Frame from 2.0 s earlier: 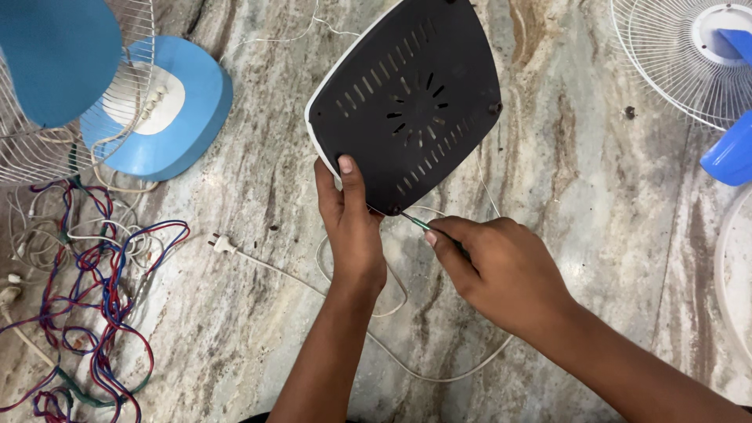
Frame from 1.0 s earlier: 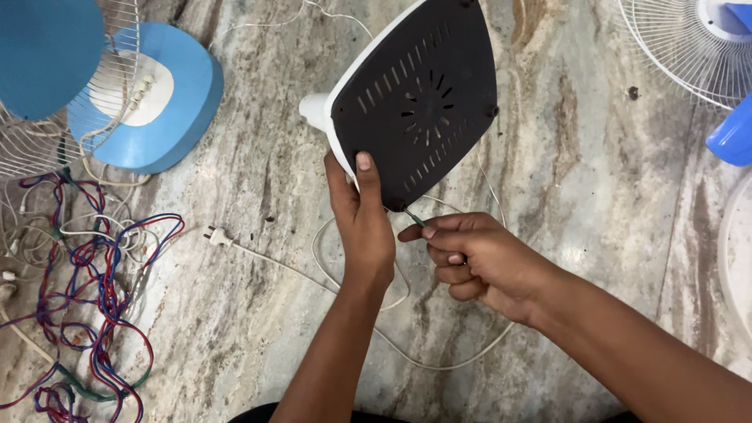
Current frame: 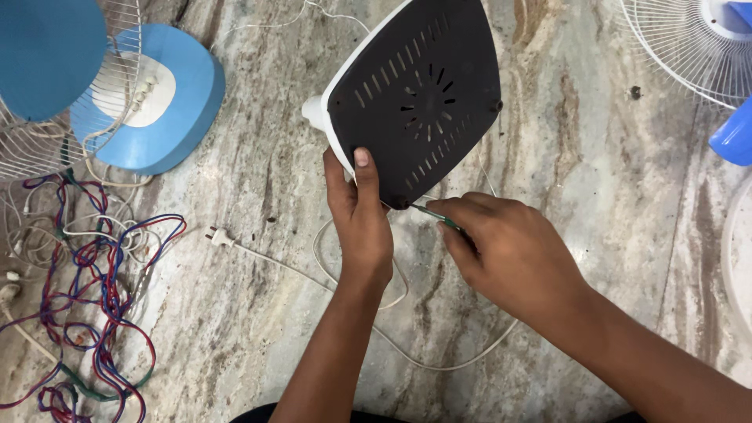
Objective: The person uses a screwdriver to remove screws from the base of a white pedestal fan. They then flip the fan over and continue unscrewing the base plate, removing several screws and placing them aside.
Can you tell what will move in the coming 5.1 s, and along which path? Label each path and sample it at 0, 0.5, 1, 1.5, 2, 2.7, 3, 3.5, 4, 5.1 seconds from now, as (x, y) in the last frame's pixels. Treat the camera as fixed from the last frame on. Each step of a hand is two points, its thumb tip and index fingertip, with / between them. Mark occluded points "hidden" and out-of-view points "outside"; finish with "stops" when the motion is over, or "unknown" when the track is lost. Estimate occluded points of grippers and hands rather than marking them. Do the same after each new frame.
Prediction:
green screwdriver: (447, 221) (448, 221) (420, 216) (431, 219) (444, 223) (423, 216) (447, 224) (445, 219) (419, 212) (447, 216)
right hand: (445, 232)/(433, 210) (439, 226)/(431, 212) (455, 231)/(426, 208) (440, 234)/(443, 228) (441, 234)/(442, 214) (446, 225)/(434, 215) (437, 238)/(440, 218) (436, 221)/(435, 217) (441, 227)/(424, 211) (439, 221)/(437, 204)

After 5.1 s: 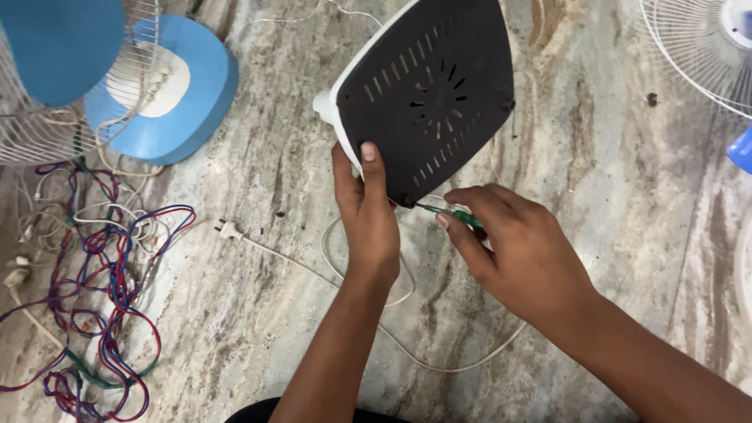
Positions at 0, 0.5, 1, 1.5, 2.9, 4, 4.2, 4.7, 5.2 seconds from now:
green screwdriver: (458, 216) (448, 209) (454, 210) (455, 199) (495, 258) (492, 199) (499, 232) (717, 261) outside
black rubber foot with screw: (408, 201) (404, 199) (405, 197) (402, 197) (416, 198) (429, 189) (437, 181) (717, 207) outside
left hand: (363, 148)/(359, 126) (364, 147)/(363, 126) (359, 145)/(358, 124) (354, 145)/(355, 124) (367, 151)/(361, 129) (366, 150)/(367, 128) (367, 150)/(364, 126) (372, 154)/(359, 134) (378, 154)/(366, 132)
right hand: (450, 222)/(448, 205) (449, 220)/(441, 199) (449, 221)/(447, 203) (477, 214)/(465, 186) (449, 195)/(433, 186) (437, 201)/(432, 184) (447, 189)/(438, 175) (730, 220)/(724, 210) outside

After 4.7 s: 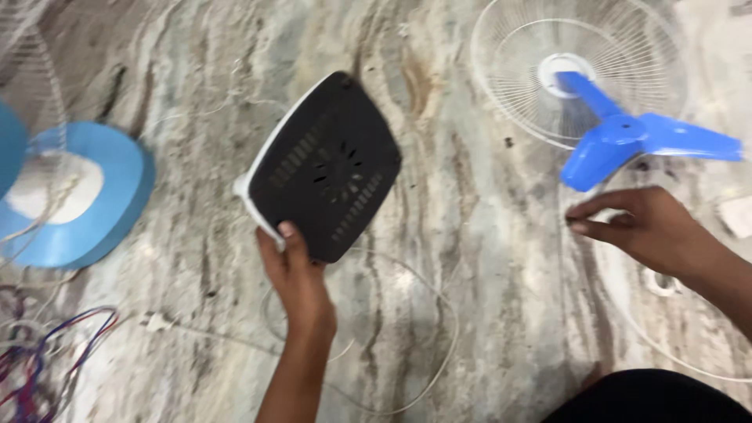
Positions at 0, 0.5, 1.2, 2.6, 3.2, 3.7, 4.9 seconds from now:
white fan base with black vented plate: (328, 169) (332, 171) (319, 172) (304, 231) (281, 254) (279, 259) (305, 235)
green screwdriver: (584, 261) (695, 253) (686, 177) (398, 231) (432, 179) (416, 182) (329, 212)
black rubber foot with screw: (570, 219) (592, 204) (627, 181) (627, 181) (627, 181) hidden hidden
black rubber foot with screw: (345, 81) (352, 83) (350, 86) (376, 193) (343, 218) (319, 234) (255, 180)
left hand: (282, 225)/(272, 207) (287, 225)/(276, 205) (259, 224)/(260, 209) (181, 238)/(186, 221) (169, 234)/(138, 228) (286, 249)/(232, 204) (250, 213)/(242, 220)
right hand: (580, 228)/(575, 220) (664, 200)/(670, 198) (689, 144)/(699, 123) (380, 204)/(378, 204) (410, 182)/(416, 187) (407, 197)/(415, 199) (331, 223)/(320, 198)

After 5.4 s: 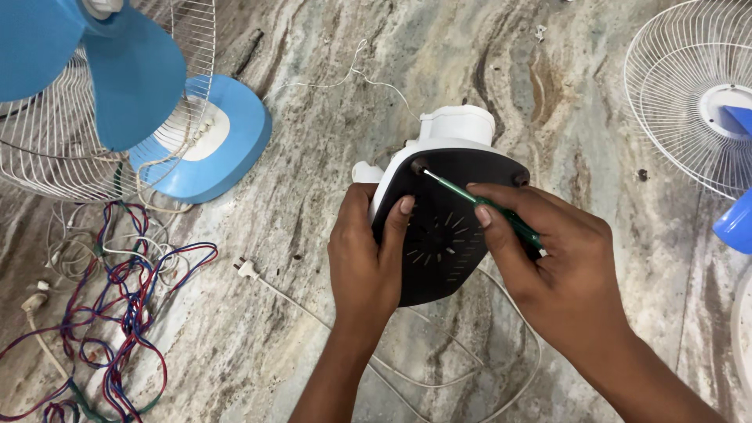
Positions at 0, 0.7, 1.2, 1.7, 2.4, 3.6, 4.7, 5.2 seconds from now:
green screwdriver: (483, 204) (482, 207) (468, 191) (462, 195) (470, 203) (481, 200) (481, 207) (481, 199)
left hand: (407, 196)/(389, 191) (409, 195)/(392, 198) (416, 197)/(396, 204) (416, 200)/(396, 206) (402, 193)/(388, 205) (407, 194)/(392, 203) stops
right hand: (481, 214)/(477, 191) (486, 211)/(476, 198) (486, 224)/(478, 192) (502, 237)/(472, 199) (487, 234)/(470, 200) (497, 218)/(491, 189) (483, 228)/(492, 197) (516, 238)/(481, 199)

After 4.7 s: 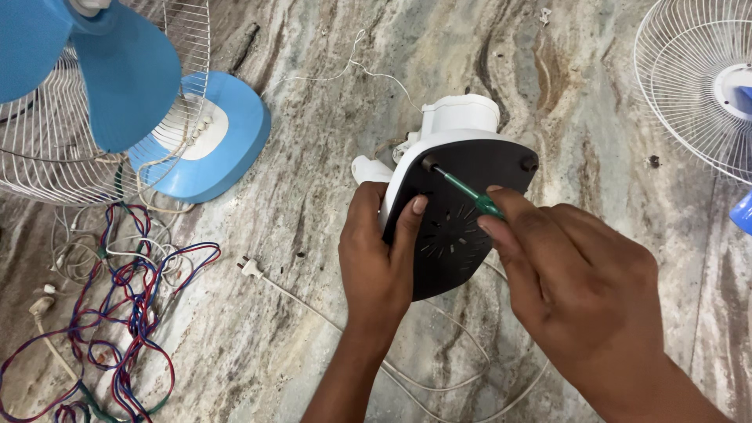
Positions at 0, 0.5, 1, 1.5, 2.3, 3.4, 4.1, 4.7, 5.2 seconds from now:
green screwdriver: (486, 204) (486, 196) (487, 202) (491, 198) (491, 199) (497, 189) (479, 200) (485, 202) (487, 199)
right hand: (489, 226)/(498, 194) (524, 236)/(487, 197) (490, 228)/(483, 182) (503, 209)/(492, 187) (496, 220)/(493, 187) (515, 208)/(517, 171) (495, 223)/(498, 199) (496, 234)/(506, 191) (500, 232)/(492, 202)

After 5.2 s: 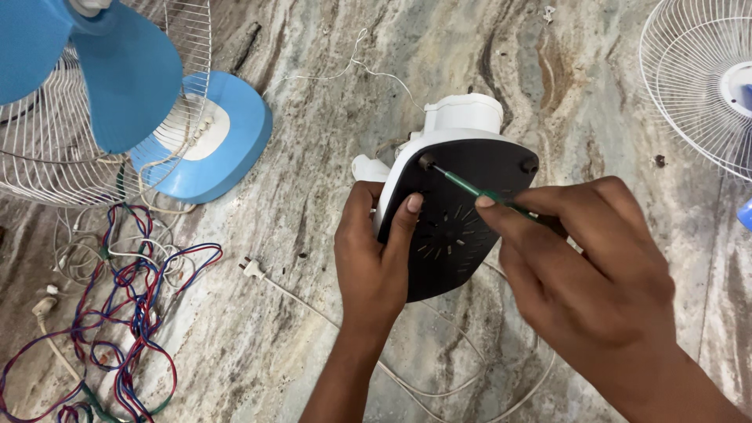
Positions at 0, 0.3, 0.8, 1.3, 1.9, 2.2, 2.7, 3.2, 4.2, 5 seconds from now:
right hand: (502, 230)/(493, 200) (507, 220)/(500, 179) (496, 228)/(489, 217) (505, 214)/(521, 187) (502, 217)/(520, 192) (497, 226)/(513, 198) (509, 217)/(506, 197) (512, 211)/(506, 198) (492, 229)/(494, 201) (498, 230)/(498, 211)

